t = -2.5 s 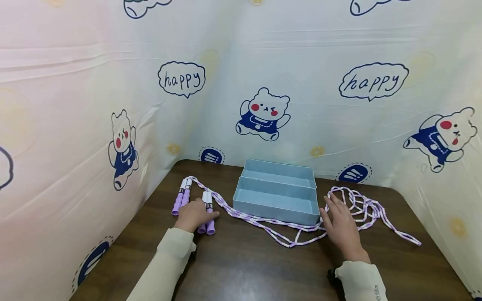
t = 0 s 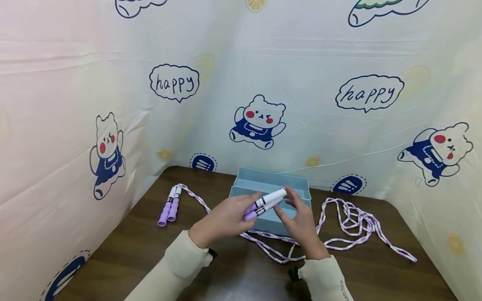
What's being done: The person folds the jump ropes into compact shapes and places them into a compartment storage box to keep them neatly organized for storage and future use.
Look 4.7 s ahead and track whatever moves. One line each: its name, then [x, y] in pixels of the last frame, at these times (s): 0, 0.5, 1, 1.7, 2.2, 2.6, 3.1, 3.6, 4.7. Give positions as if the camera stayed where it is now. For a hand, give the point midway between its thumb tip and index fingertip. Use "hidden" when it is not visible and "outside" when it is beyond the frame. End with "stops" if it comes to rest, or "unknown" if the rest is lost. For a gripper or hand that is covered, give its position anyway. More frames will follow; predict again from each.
purple and white beaded jump rope: [262, 206] [272, 208] [265, 197] [258, 197] [228, 177] [233, 180] [250, 193] [260, 207] [269, 214]
left hand: [251, 207] [259, 207] [248, 192] [237, 188] [202, 173] [208, 177] [227, 185] [239, 200] [250, 201]
right hand: [273, 197] [283, 199] [281, 199] [284, 217] [324, 225] [309, 215] [281, 206] [264, 197] [258, 173]

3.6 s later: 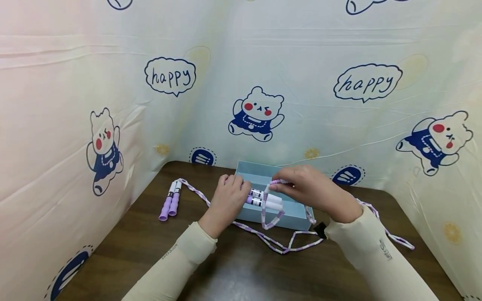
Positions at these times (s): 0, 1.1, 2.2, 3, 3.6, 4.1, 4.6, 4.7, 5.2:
purple and white beaded jump rope: [261, 200] [269, 206] [260, 191] [252, 181] [245, 179] [248, 185] [246, 191] [245, 194] [253, 204]
left hand: [239, 193] [250, 194] [245, 182] [232, 174] [226, 173] [231, 178] [233, 184] [235, 185] [239, 193]
right hand: [264, 189] [257, 166] unknown

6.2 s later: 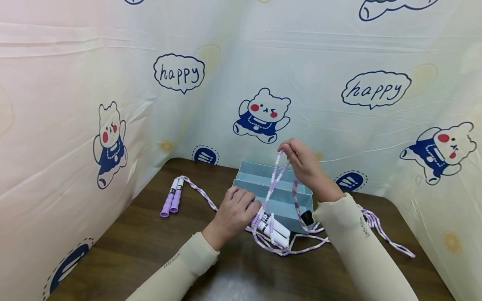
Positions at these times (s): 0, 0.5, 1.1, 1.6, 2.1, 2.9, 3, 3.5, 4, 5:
purple and white beaded jump rope: [266, 224] [268, 231] [263, 223] [259, 213] [254, 203] [241, 183] [238, 181] [234, 176] [238, 179] [252, 198]
left hand: [250, 205] [255, 210] [250, 200] [246, 193] [240, 187] [225, 173] [222, 171] [217, 168] [219, 172] [235, 188]
right hand: [272, 151] [276, 155] [265, 182] [259, 198] unknown

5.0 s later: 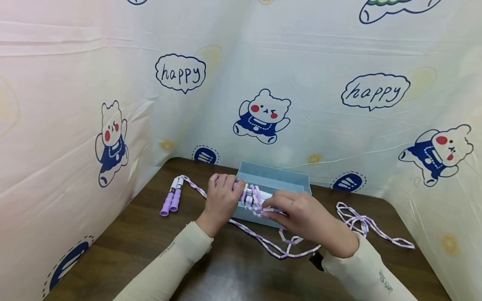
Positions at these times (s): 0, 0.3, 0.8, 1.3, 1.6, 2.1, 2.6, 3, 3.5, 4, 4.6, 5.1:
purple and white beaded jump rope: [252, 197] [256, 204] [261, 213] [263, 220] [263, 222] [262, 210] [256, 197] [242, 179] [235, 172] [239, 175] [249, 187] [258, 199]
left hand: [235, 188] [239, 194] [244, 200] [246, 204] [247, 203] [248, 194] [239, 184] [225, 170] [214, 165] [214, 167] [225, 180] [235, 190]
right hand: [257, 214] [257, 202] [262, 187] [267, 180] [269, 182] [272, 193] [265, 207] [260, 219] [261, 234] [261, 243] [270, 233] [277, 214]

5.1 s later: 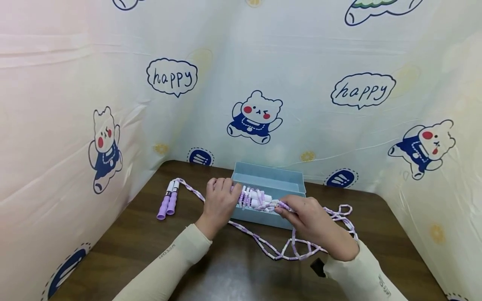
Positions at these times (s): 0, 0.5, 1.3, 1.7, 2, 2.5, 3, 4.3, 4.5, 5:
purple and white beaded jump rope: [252, 199] [258, 211] [260, 216] [254, 208] [253, 202] [256, 204] [240, 185] [240, 187] [240, 189] [243, 199]
left hand: [230, 191] [237, 199] [241, 199] [238, 194] [236, 191] [240, 194] [223, 181] [216, 182] [217, 184] [223, 190]
right hand: [270, 213] [266, 193] [268, 181] [270, 196] [270, 203] [265, 200] [266, 213] [256, 232] [262, 215] [268, 190]

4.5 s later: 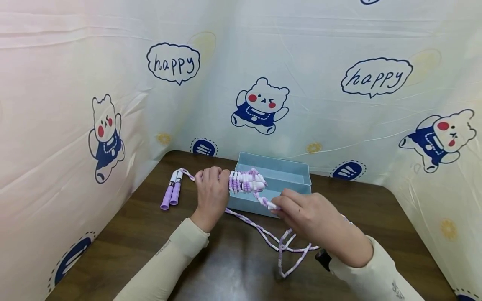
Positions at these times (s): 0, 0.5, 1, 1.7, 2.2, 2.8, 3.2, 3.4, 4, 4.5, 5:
purple and white beaded jump rope: [244, 182] [247, 193] [251, 198] [259, 201] [259, 201] [255, 190] [245, 177] [244, 175] [242, 171] [235, 169] [240, 173]
left hand: [220, 176] [226, 183] [230, 185] [237, 185] [237, 186] [232, 177] [222, 167] [220, 165] [216, 164] [208, 163] [212, 168]
right hand: [266, 211] [273, 184] [269, 174] [247, 183] [244, 188] [251, 188] [245, 201] [242, 209] [239, 223] [245, 226] [253, 213]

